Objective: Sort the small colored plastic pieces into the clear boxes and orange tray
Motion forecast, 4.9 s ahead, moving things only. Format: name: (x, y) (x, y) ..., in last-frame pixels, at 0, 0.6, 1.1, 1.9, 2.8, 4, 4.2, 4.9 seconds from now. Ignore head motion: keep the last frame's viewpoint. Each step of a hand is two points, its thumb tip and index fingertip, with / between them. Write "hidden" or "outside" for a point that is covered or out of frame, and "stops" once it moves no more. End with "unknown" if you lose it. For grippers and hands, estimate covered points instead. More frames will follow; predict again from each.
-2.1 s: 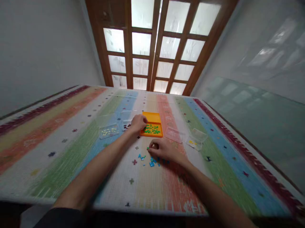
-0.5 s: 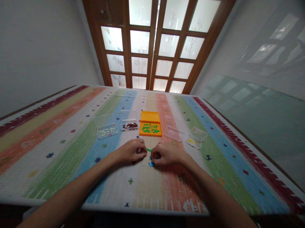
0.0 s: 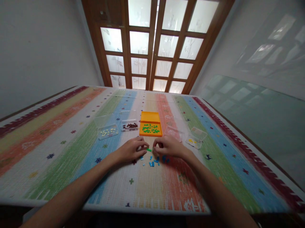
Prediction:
clear hinged plastic box: (175, 133) (175, 133) (175, 133) hidden hidden (172, 132) (171, 132) (160, 126)
small green plastic piece: (149, 150) (149, 150) (148, 149) (156, 127) hidden hidden hidden hidden
left hand: (146, 151)/(149, 151) (145, 151)/(147, 153) (143, 150)/(143, 152) (141, 125)/(142, 126) (142, 126)/(142, 126) (138, 139)/(140, 140) (138, 139)/(140, 140) (151, 143)/(148, 122)
right hand: (156, 149)/(154, 151) (159, 129)/(158, 129) (154, 149)/(151, 149) (156, 127)/(156, 126) (163, 128)/(161, 127) (175, 140)/(174, 141) (174, 138)/(175, 141) (164, 137)/(162, 139)

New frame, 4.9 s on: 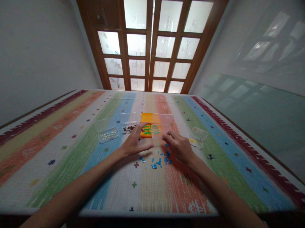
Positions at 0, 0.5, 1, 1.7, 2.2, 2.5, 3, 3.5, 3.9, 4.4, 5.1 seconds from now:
clear hinged plastic box: (161, 128) (154, 130) (146, 131) (149, 134) (148, 136) (149, 138) stops
small blue plastic piece: (166, 145) (166, 145) (166, 146) (158, 136) (150, 137) (149, 139) (149, 138) (149, 139) stops
small blue plastic piece: hidden hidden hidden hidden hidden (168, 152) (167, 153) (168, 149) (167, 149) (163, 145) (157, 139)
left hand: (152, 145)/(149, 124) (150, 144)/(148, 127) (142, 142)/(137, 124) (145, 148)/(142, 129) (145, 149)/(143, 129) (145, 148)/(142, 128) (145, 148)/(142, 129) (145, 148)/(143, 129) stops
right hand: (166, 139)/(163, 140) (161, 144)/(156, 144) (169, 144)/(170, 145) (158, 138)/(160, 140) (150, 140)/(151, 139) (152, 136)/(156, 141) (170, 153)/(166, 154) (170, 150)/(168, 150) (169, 150)/(168, 151) (169, 151)/(170, 149) (159, 142)/(157, 138)

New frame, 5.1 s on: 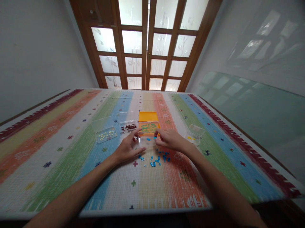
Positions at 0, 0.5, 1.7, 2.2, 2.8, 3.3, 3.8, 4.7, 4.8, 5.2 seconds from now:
right hand: (157, 140)/(156, 137) (155, 138)/(153, 135) (167, 155)/(167, 156) (167, 155)/(167, 155) (168, 154)/(168, 156) (166, 155)/(164, 154) (166, 154)/(164, 155) (166, 152)/(164, 154) (165, 152)/(165, 154) (163, 153)/(164, 155)

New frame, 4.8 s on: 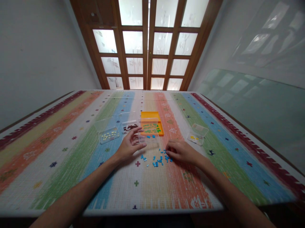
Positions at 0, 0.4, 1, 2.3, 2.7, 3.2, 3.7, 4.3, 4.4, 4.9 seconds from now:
clear hinged plastic box: (149, 134) (149, 135) (149, 135) (147, 140) (147, 140) (149, 135) stops
right hand: (168, 152)/(167, 154) (165, 153)/(166, 155) (168, 152)/(167, 153) (147, 140)/(145, 139) (150, 138)/(144, 136) (171, 140)/(167, 143) (172, 151)/(170, 153) (166, 152)/(165, 153) (166, 151)/(165, 151) (164, 148)/(165, 148)

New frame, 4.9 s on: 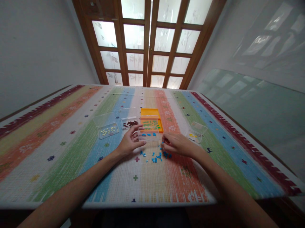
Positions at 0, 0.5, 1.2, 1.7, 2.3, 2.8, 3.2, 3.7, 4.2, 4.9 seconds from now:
right hand: (163, 144)/(164, 144) (150, 136)/(149, 135) (156, 135)/(152, 136) (162, 147)/(160, 148) (163, 150)/(160, 148) (164, 149)/(161, 149) (161, 150)/(161, 147) (163, 148)/(162, 147) (163, 148)/(162, 149) (164, 146)/(162, 146)

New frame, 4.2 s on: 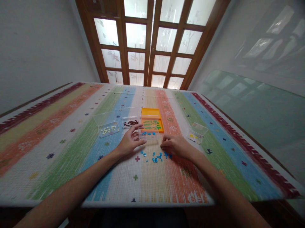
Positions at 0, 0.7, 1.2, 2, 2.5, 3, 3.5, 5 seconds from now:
right hand: (164, 148)/(162, 150) (165, 147)/(162, 147) (156, 133)/(154, 134) (153, 132)/(151, 132) (153, 134)/(151, 134) (162, 136)/(160, 139) (170, 158)/(168, 157) (167, 155)/(167, 157)

